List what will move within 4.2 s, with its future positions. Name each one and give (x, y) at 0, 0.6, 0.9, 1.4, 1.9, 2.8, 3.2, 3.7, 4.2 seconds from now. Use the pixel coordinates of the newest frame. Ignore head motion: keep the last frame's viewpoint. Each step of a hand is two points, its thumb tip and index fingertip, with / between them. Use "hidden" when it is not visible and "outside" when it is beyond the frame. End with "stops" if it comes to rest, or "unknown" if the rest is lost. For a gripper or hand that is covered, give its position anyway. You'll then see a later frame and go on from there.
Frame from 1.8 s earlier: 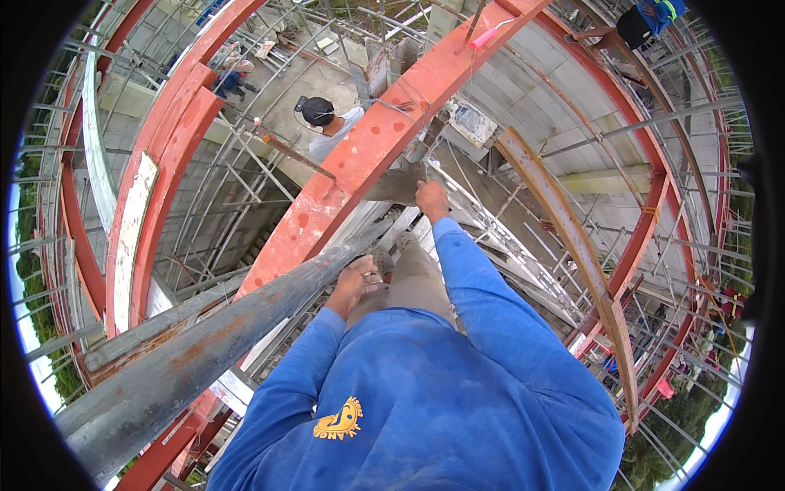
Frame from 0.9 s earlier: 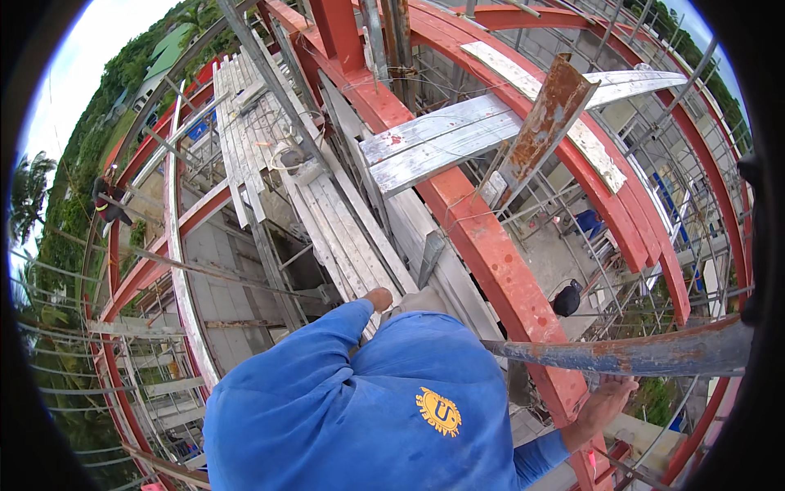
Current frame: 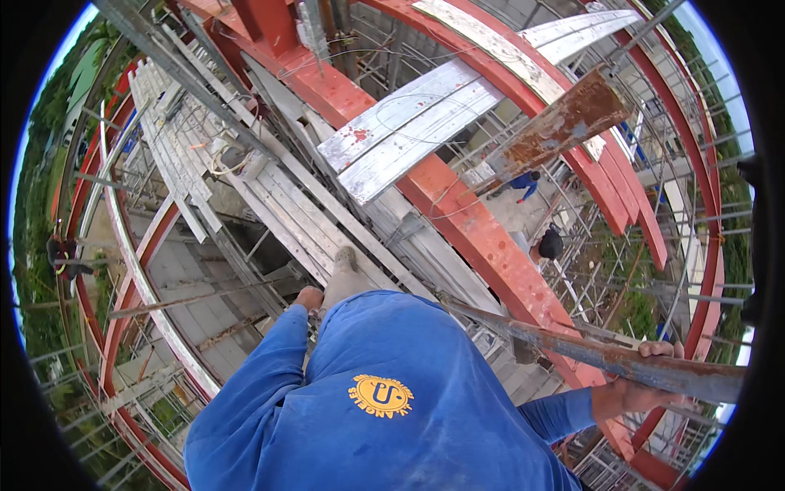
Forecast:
left hand: (323, 306)/(321, 303) (368, 282)/(355, 277) (392, 285)/(382, 281) (428, 281)/(418, 278) (501, 266)/(499, 264) (528, 237)/(518, 235) (415, 126)/(405, 111) (408, 141)/(393, 110) (386, 120)/(378, 99)
right hand: (677, 405)/(676, 349) (536, 383)/(524, 401) (466, 354)/(462, 364) (442, 360)/(437, 364) (531, 389)/(533, 384) (665, 386)/(656, 394) (611, 417)/(648, 384) (491, 160)/(489, 187) (399, 126)/(412, 134)

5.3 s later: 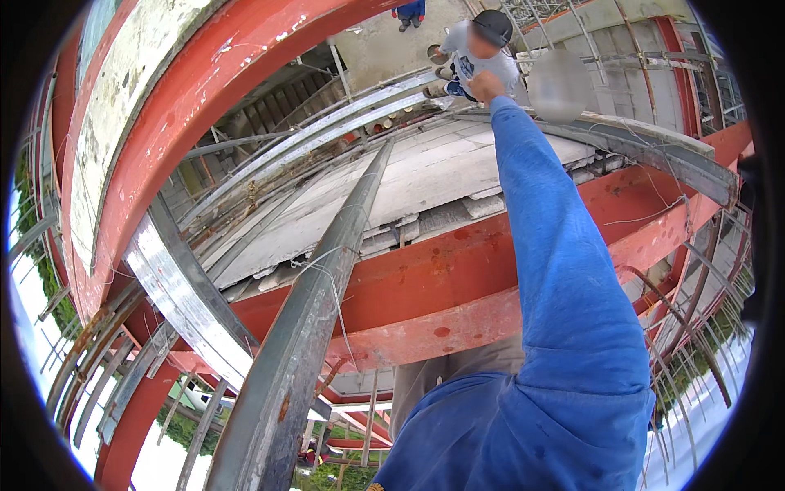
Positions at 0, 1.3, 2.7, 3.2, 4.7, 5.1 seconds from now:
green bucket with yellow label: hidden (430, 79) outside outside (614, 320) (614, 312)
right hand: (465, 83)/(475, 83) (423, 50)/(423, 53) outside outside (639, 351)/(637, 348) (638, 340)/(636, 339)

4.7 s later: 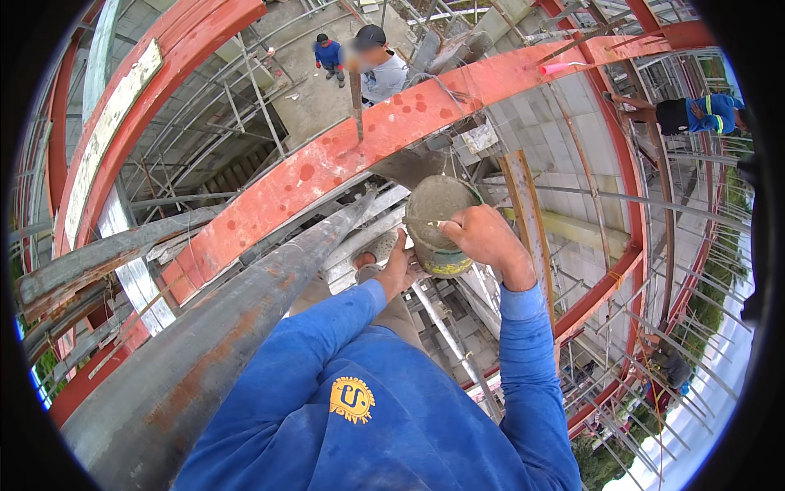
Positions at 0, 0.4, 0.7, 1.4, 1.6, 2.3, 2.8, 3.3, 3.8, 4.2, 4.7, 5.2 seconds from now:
green bucket with yellow label: (443, 228) (444, 224) (445, 226) (440, 231) (439, 231) (434, 241) (440, 236) (442, 236) (452, 231) (450, 221) (449, 216) (445, 204)
left hand: (399, 226)/(428, 249) (401, 229)/(433, 251) (404, 230)/(435, 254) (402, 233)/(428, 253) (401, 232)/(427, 254) (405, 235)/(430, 253) (412, 241)/(441, 261) (414, 243)/(445, 268) (424, 247)/(456, 268) (430, 247)/(462, 264) (430, 245)/(466, 265) (429, 240)/(467, 260)
right hand: (448, 226)/(461, 233) (445, 217)/(459, 226) (442, 218)/(457, 225) (434, 213)/(448, 219) (433, 213)/(444, 216) (436, 213)/(436, 214) (427, 212)/(440, 214) (429, 207)/(443, 209) (437, 190)/(446, 189) (429, 180)/(438, 175) (426, 174)/(434, 167) (417, 160)/(419, 152)

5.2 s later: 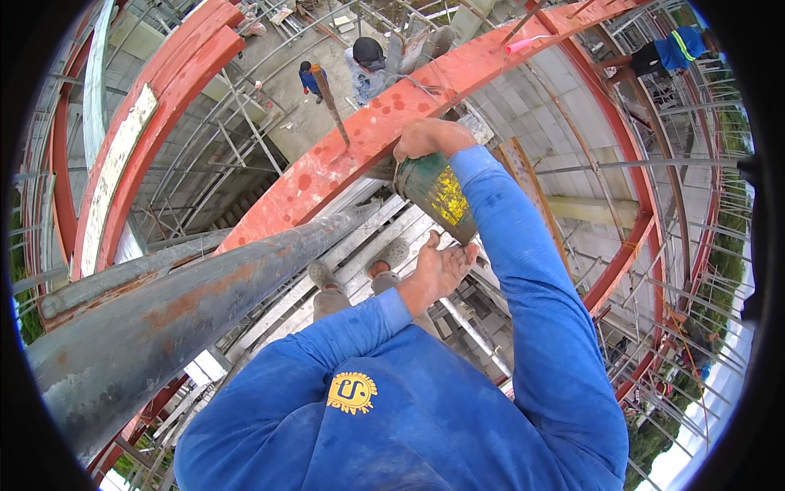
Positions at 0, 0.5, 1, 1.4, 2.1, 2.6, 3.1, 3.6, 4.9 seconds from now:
green bucket with yellow label: (438, 193) (427, 183) (423, 185) (427, 204) (316, 347) (166, 228) (283, 127) (312, 129) hidden
left hand: (430, 230)/(470, 243) (427, 226)/(467, 241) (416, 227)/(461, 242) (420, 235)/(454, 261) (239, 274)/(239, 258) (231, 258)/(217, 241) (247, 254)/(226, 240) (252, 258)/(235, 248) (247, 408)/(239, 404)
right hand: (403, 155)/(404, 148) (397, 152)/(404, 149) (395, 152)/(399, 143) (401, 168)/(409, 156) (341, 323)/(355, 343) (143, 161)/(159, 178) (289, 119)/(290, 114) (317, 115)/(320, 112) (210, 411)/(222, 402)

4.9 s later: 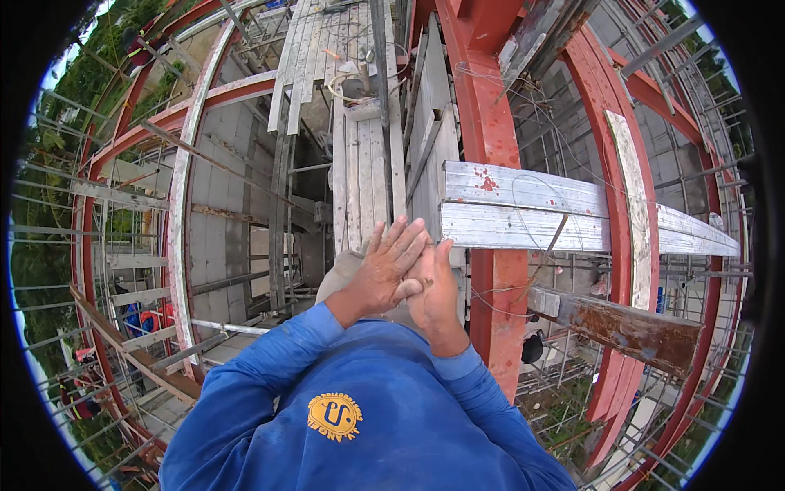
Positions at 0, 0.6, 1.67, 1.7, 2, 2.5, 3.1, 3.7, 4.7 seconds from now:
left hand: (409, 274)/(408, 230) (275, 297)/(281, 307) (284, 128)/(281, 138) (296, 97)/(294, 106) outside outside (290, 4)/(289, 7) (343, 25)/(342, 27) (357, 57)/(356, 58)
right hand: (451, 237)/(429, 216) outside outside outside outside outside outside (355, 51)/(353, 57) (368, 47)/(371, 56)

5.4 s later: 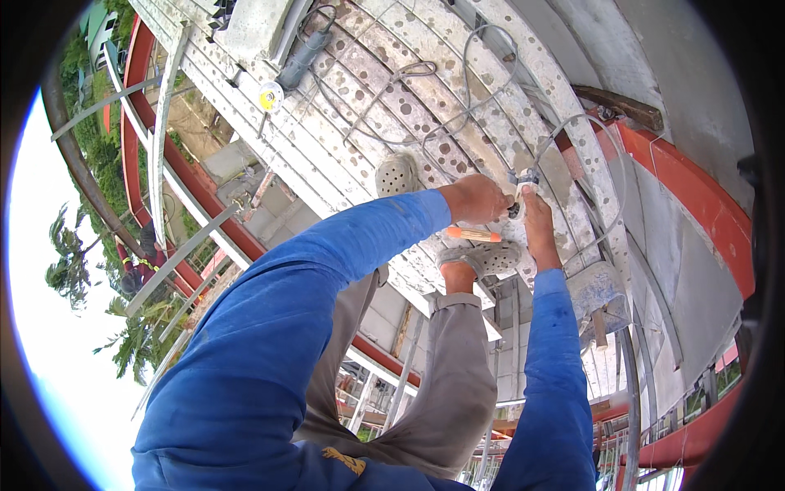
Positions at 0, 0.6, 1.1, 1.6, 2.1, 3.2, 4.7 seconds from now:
white extension socket with cord: (522, 199) (505, 193) (503, 209) (507, 207) (513, 207) (328, 123) outside
angle grinder with yellow disc: (296, 68) (296, 68) (296, 68) (296, 68) (296, 68) (296, 68) (322, 81)
left hand: (504, 213)/(502, 202) (493, 220)/(485, 207) (487, 232)/(486, 218) (490, 228)/(487, 212) (486, 220)/(481, 207) (350, 153)/(342, 98) (335, 82)/(339, 63)
right hand: (529, 186)/(518, 192) (510, 175)/(503, 176) (508, 191)/(513, 183) (508, 189)/(516, 178) (517, 196)/(524, 186) (351, 92)/(366, 109) (422, 21)/(430, 18)

